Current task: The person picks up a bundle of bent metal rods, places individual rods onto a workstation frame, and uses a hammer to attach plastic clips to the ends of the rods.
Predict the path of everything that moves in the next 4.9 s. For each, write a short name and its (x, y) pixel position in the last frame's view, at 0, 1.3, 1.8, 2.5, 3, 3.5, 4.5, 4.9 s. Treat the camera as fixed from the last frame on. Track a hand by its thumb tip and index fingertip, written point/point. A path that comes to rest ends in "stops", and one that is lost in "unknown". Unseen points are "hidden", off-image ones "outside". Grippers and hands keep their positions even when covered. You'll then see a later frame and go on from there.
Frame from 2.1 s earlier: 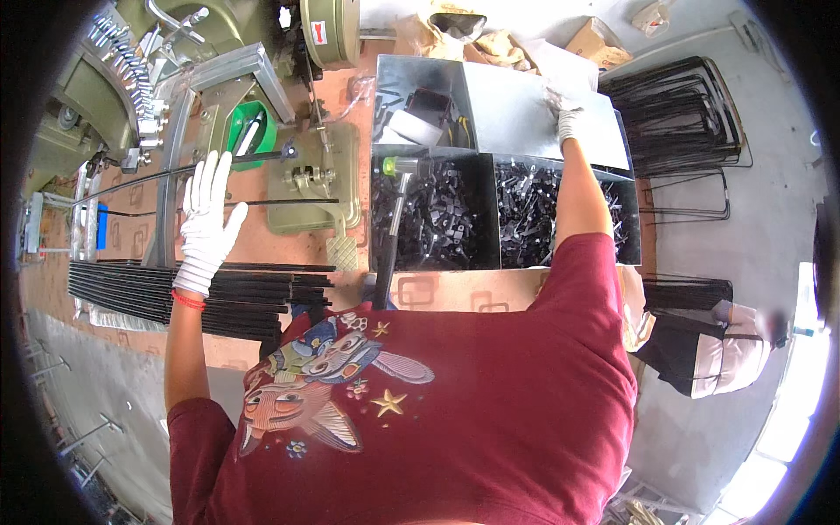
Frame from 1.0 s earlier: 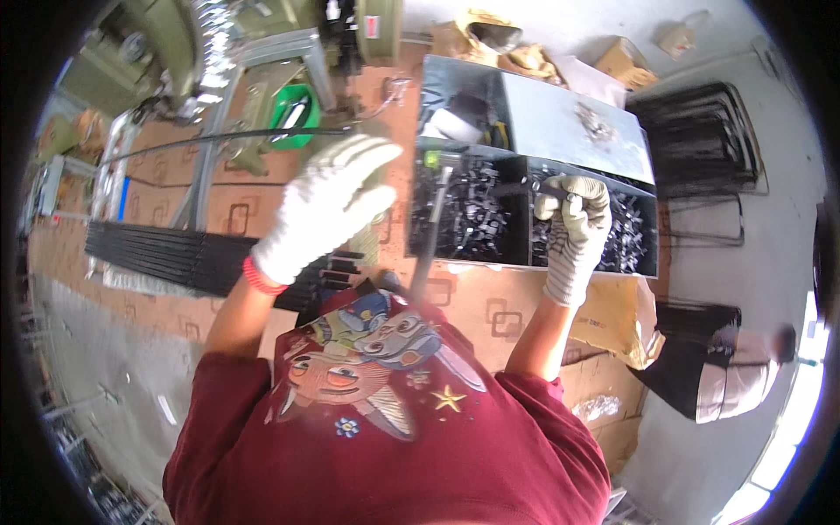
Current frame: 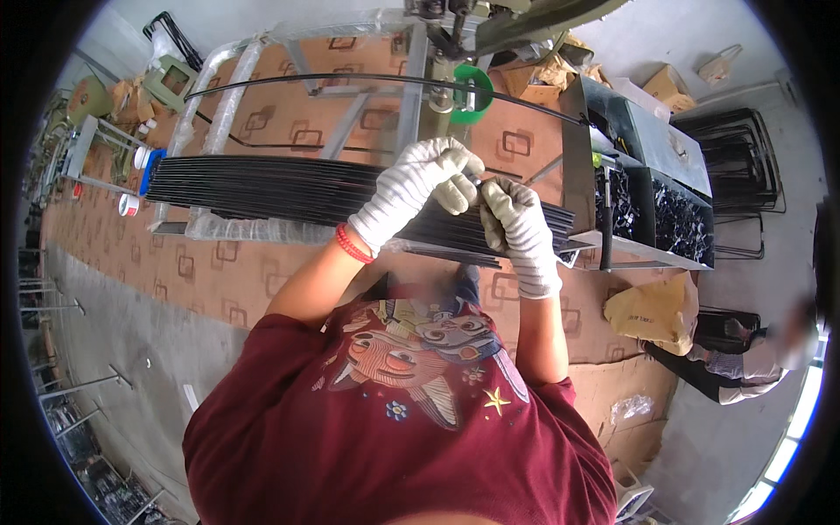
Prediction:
short flat black metal link: (478, 182) (465, 102) (467, 101) (465, 100) (465, 104) (457, 105) (457, 101) (454, 99)
left hand: (461, 154)/(475, 166) (345, 164)/(341, 153) (338, 164)/(335, 150) (340, 165)/(335, 152) (349, 161)/(347, 150) (379, 75)/(380, 69) (382, 45)/(400, 36) (382, 47)/(397, 38)
right hand: (488, 181)/(479, 199) (472, 101)/(469, 117) (469, 113)/(466, 125) (476, 108)/(468, 123) (479, 112)/(473, 129) (471, 117)/(463, 135) (458, 120)/(451, 138) (456, 120)/(451, 139)

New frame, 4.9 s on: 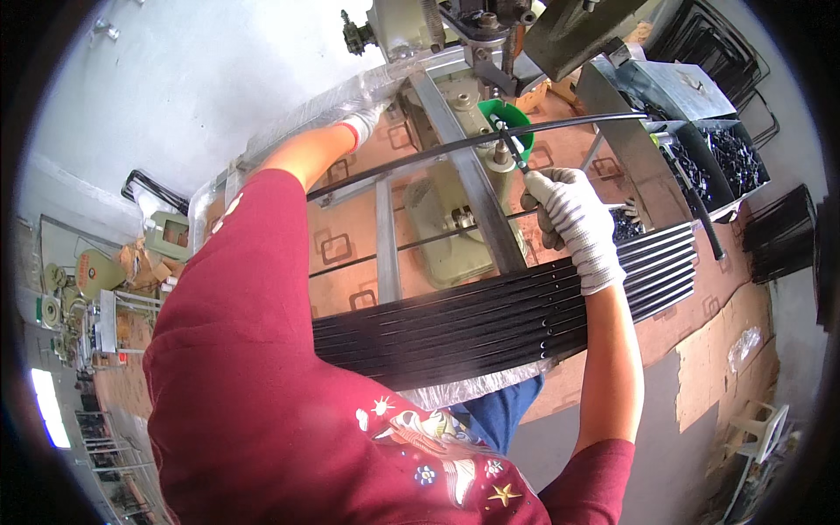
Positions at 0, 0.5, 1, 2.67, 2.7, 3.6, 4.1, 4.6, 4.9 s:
bent black metal rod: (409, 159) (409, 159) (409, 159) (382, 165) (380, 165) (369, 127) (355, 114) stops
bent black metal rod: hidden hidden hidden hidden hidden hidden hidden (473, 266) (438, 252)
left hand: (370, 123)/(380, 106) (380, 124)/(386, 110) (391, 128)/(391, 117) (314, 227)/(304, 200) (317, 223)/(307, 196) (322, 172)/(322, 162) (341, 208)/(343, 195) (361, 295)/(359, 284) (361, 280)/(354, 274)
right hand: (528, 175)/(529, 200) (524, 173)/(524, 192) (524, 174)/(525, 197) (517, 172)/(514, 186) (519, 169)/(516, 184) (571, 103)/(549, 108) (594, 253)/(591, 237) (578, 242)/(582, 228) (579, 214)/(586, 202)

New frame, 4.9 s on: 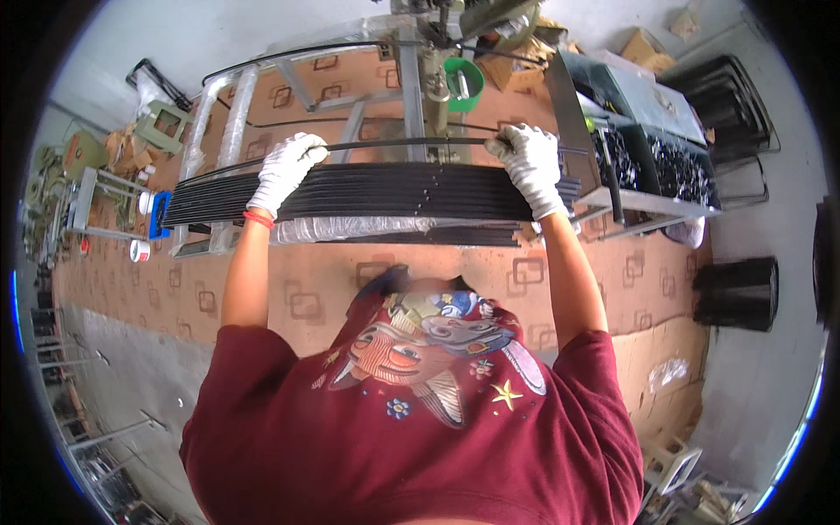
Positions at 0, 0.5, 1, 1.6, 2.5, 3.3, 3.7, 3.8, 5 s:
bent black metal rod: (381, 143) (364, 80) (365, 71) (361, 71) (375, 79) stops
black plastic end clip: hidden hidden hidden hidden hidden (618, 121) (587, 113) (578, 108) (559, 98)
left hand: (323, 152)/(320, 150) (333, 86)/(330, 85) (335, 77)/(334, 76) (338, 76)/(335, 77) (458, 129)/(468, 106) (605, 128)/(606, 112) (586, 131)/(589, 114) (570, 126)/(569, 115) (553, 103)/(549, 97)
right hand: (492, 144)/(501, 139) (498, 86)/(507, 84) (497, 81)/(504, 78) (502, 77)/(508, 75) (592, 122)/(591, 116) (621, 126)/(611, 120) (582, 115)/(578, 112) (575, 114)/(568, 113) (575, 118)/(579, 110)

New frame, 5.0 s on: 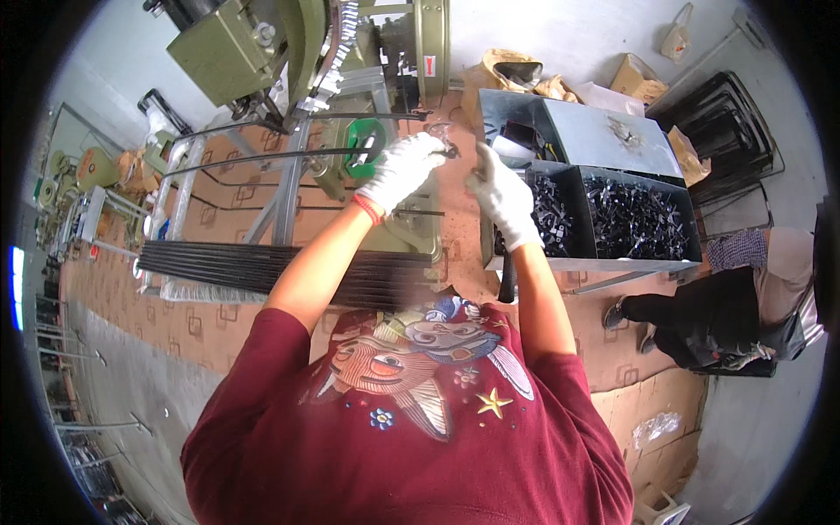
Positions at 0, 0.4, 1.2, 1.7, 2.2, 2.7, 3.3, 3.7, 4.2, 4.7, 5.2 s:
hammer with green tip and black grip: (507, 249) (519, 228) (490, 234) (478, 235) (488, 229) (511, 237) (487, 224) (502, 235) (493, 226) (533, 240) (527, 244)
left hand: (440, 159)/(439, 151) (444, 157)/(443, 150) (445, 156)/(443, 150) (450, 157)/(445, 147) (449, 160)/(443, 146) (421, 155)/(417, 148) (422, 156)/(420, 147) (425, 156)/(423, 148) (430, 154)/(426, 144) (446, 150)/(440, 140) (449, 147)/(441, 141)
right hand: (465, 173)/(479, 160) (513, 208)/(503, 212) (500, 225)/(498, 204) (486, 220)/(480, 202) (503, 222)/(497, 201) (525, 222)/(520, 200) (505, 214)/(496, 197) (509, 219)/(501, 203) (511, 217)/(501, 205) (532, 219)/(528, 214) (609, 206)/(617, 212)

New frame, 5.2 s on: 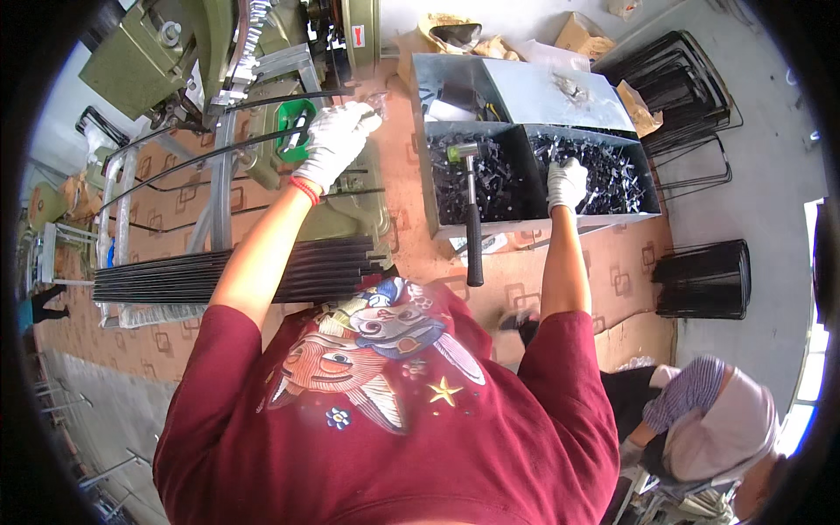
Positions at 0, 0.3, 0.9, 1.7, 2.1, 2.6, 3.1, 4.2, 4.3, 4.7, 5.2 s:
bent black metal rod: (217, 151) (212, 153) (204, 154) (204, 154) (204, 154) (204, 154) (204, 154) (204, 154) (204, 154) (202, 167) (197, 166)
short flat black metal link: hidden (550, 143) (539, 157) (227, 269) (217, 267) (290, 128) (279, 133) (277, 148) (275, 150) (281, 152) (270, 133)
left hand: (377, 120)/(369, 114) (374, 129)/(365, 123) (437, 177)/(438, 139) (201, 258)/(198, 249) (194, 266)/(190, 256) (175, 263)/(164, 248) (171, 265)/(161, 251) (170, 268)/(160, 253) (170, 267)/(160, 252) (169, 265)/(159, 250) (166, 258)/(160, 243)
right hand: (555, 161)/(564, 166) (548, 148)/(558, 153) (580, 147)/(559, 131) (235, 267)/(242, 266) (218, 272)/(226, 266) (290, 142)/(303, 139) (283, 145)/(298, 139) (285, 159)/(295, 165) (283, 156)/(290, 164) (285, 158)/(290, 162) (280, 128)/(287, 141)

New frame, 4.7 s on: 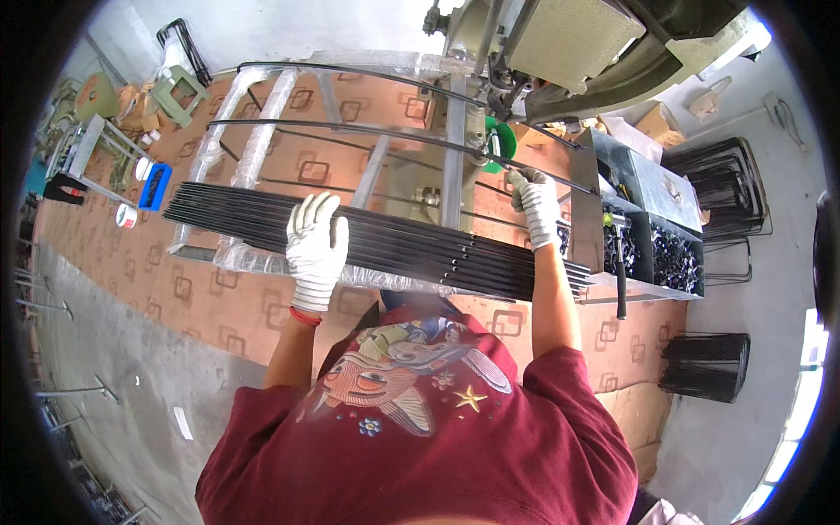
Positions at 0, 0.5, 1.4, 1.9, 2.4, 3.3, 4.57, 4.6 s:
bent black metal rod: (391, 133) (402, 130) (404, 81) (394, 67) stops
bent black metal rod: hidden hidden hidden (391, 216) (402, 123) (406, 115) stops
short flat black metal link: (505, 164) (508, 144) hidden hidden hidden hidden hidden hidden
left hand: (338, 218)/(334, 197) (329, 209)/(327, 188) (399, 79)/(405, 81) (384, 222)/(389, 209) (399, 130)/(395, 124) (400, 115)/(395, 116) (400, 123)/(398, 121) (398, 122)/(397, 121)
right hand: (511, 172)/(509, 177) (521, 146)/(522, 160) (536, 134)/(538, 131) (499, 256)/(504, 248) (523, 174)/(527, 172) (522, 154)/(526, 152) (520, 162)/(520, 156) (520, 162)/(520, 154)

